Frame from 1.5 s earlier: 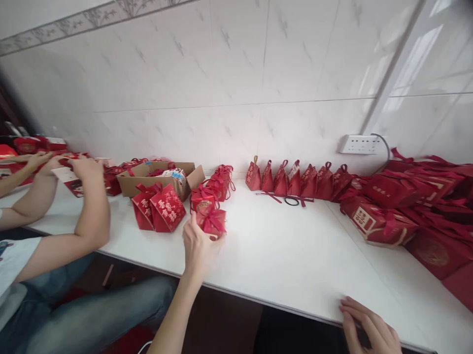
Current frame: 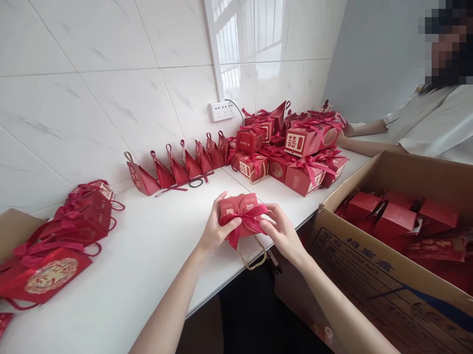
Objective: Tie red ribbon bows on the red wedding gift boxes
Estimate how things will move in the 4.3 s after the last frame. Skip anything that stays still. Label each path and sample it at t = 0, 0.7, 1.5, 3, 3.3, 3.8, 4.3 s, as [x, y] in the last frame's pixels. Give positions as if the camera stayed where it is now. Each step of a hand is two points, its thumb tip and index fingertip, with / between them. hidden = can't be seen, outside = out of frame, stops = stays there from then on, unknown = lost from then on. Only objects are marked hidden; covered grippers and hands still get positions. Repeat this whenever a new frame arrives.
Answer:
red gift box with ribbon bow and gold cord handle: [241, 215] [251, 213] [264, 229] [417, 246] [354, 228] [338, 228] [340, 227]
left hand: [241, 216]/[228, 193] [231, 210]/[230, 221] [243, 217]/[239, 226] [389, 244]/[380, 244] [389, 244]/[381, 244] [392, 242]/[383, 244] [370, 229]/[378, 239]
right hand: [260, 218]/[258, 210] [272, 208]/[271, 215] [281, 261]/[287, 196] [428, 268]/[433, 235] [355, 242]/[366, 224] [340, 238]/[350, 225] [356, 228]/[348, 216]

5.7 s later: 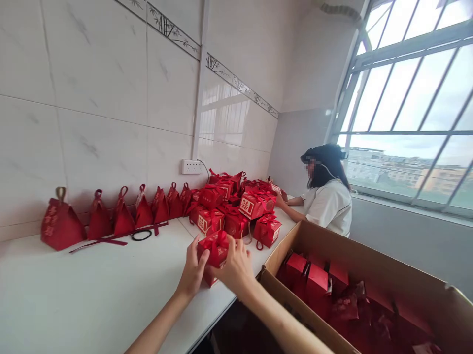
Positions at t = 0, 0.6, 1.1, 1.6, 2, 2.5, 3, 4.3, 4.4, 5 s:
red gift box with ribbon bow and double-happiness label: [214, 256] [224, 265] [222, 271] [155, 253] stops
left hand: [205, 251]/[201, 240] [219, 275]/[211, 242] [209, 256]/[209, 260] [134, 250]/[134, 253] [128, 252]/[130, 251] [135, 252]/[133, 258] [133, 252]/[134, 255] [131, 258]/[133, 261] [132, 260]/[133, 261] [137, 254]/[134, 259]
right hand: [210, 268]/[226, 236] [235, 252]/[233, 247] [237, 258]/[239, 265] [172, 237]/[174, 245] [168, 239]/[169, 248] [171, 238]/[173, 246] stops

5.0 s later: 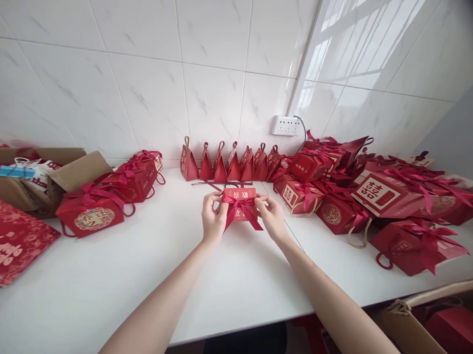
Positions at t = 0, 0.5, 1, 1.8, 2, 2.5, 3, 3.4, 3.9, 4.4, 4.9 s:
red gift box with ribbon bow and double-happiness label: [239, 205] [240, 204] [239, 205] [240, 205] [239, 205] [239, 205] [239, 205] [242, 211] [264, 243] [279, 252] [313, 261]
left hand: [227, 200]/[224, 203] [224, 198]/[226, 202] [223, 197]/[223, 199] [222, 198]/[222, 200] [222, 198]/[223, 201] [224, 198]/[224, 200] [218, 195]/[224, 202] [228, 199]/[231, 202] [246, 215]/[237, 232] [260, 231]/[259, 238] [262, 227]/[266, 237]
right hand: [257, 197]/[257, 206] [257, 198]/[257, 206] [256, 198]/[257, 206] [257, 198]/[257, 207] [257, 198]/[257, 207] [257, 198]/[257, 208] [242, 219]/[250, 190] [249, 223]/[256, 200] [282, 256]/[291, 223] [300, 286]/[325, 244] [355, 281]/[320, 251]

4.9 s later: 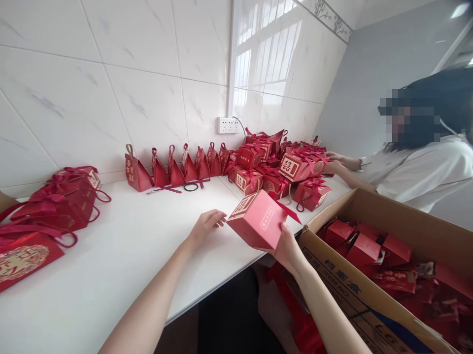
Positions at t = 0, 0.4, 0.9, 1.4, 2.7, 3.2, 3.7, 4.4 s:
red gift box with ribbon bow and double-happiness label: [258, 220] [267, 226] [325, 300] outside [353, 273] hidden hidden hidden
left hand: [222, 211]/[227, 218] [263, 252]/[247, 202] [295, 332]/[310, 248] [340, 250]/[341, 247] [335, 254]/[333, 255] [339, 263]/[334, 253] [273, 243]/[278, 238] [239, 229]/[246, 229]
right hand: [278, 220]/[262, 213] [269, 249]/[291, 221] outside/[350, 267] outside [362, 290]/[361, 266] unknown

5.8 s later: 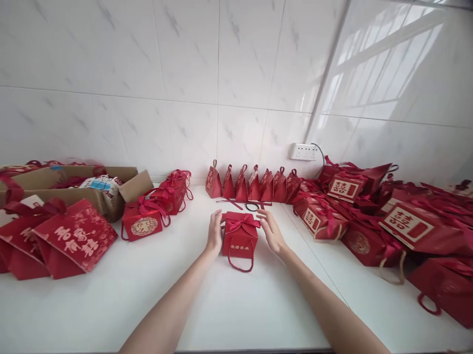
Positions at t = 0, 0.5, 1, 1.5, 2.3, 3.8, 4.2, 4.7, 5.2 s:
red gift box with ribbon bow and red cord handle: [239, 236] [251, 239] [247, 238] [244, 244] [248, 241] [254, 244] stops
left hand: [219, 213]/[223, 212] [230, 218]/[239, 226] [231, 217]/[239, 224] [230, 213]/[233, 217] [235, 219]/[232, 231] [243, 221]/[241, 224] stops
right hand: [261, 218]/[257, 211] [260, 223]/[255, 221] [260, 222]/[254, 219] [273, 218]/[264, 215] [267, 216]/[264, 217] [270, 223]/[271, 226] [269, 218]/[267, 224] stops

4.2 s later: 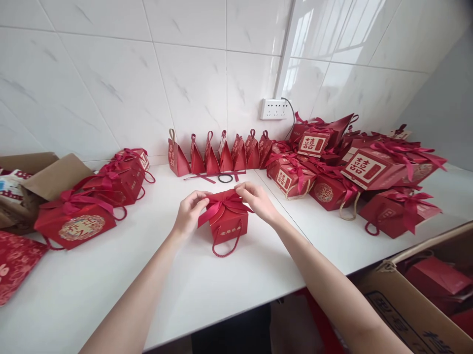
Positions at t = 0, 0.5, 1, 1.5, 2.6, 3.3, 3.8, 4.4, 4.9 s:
red gift box with ribbon bow and red cord handle: [227, 217] [228, 217] [229, 218] [228, 218] [228, 218] [228, 218] [228, 218] [226, 220] [218, 222]
left hand: [211, 198]/[209, 202] [210, 198]/[209, 202] [210, 198]/[209, 203] [218, 204]/[215, 198] [218, 205]/[216, 199] [217, 203]/[215, 198] [218, 205]/[216, 199] [212, 218]/[202, 235] [138, 192]/[129, 209]
right hand: [238, 189]/[238, 195] [237, 189]/[237, 195] [237, 188]/[239, 197] [232, 192]/[241, 201] [231, 193]/[239, 201] [232, 190]/[242, 203] [232, 201]/[241, 213] [232, 207]/[246, 215] [283, 168]/[293, 183]

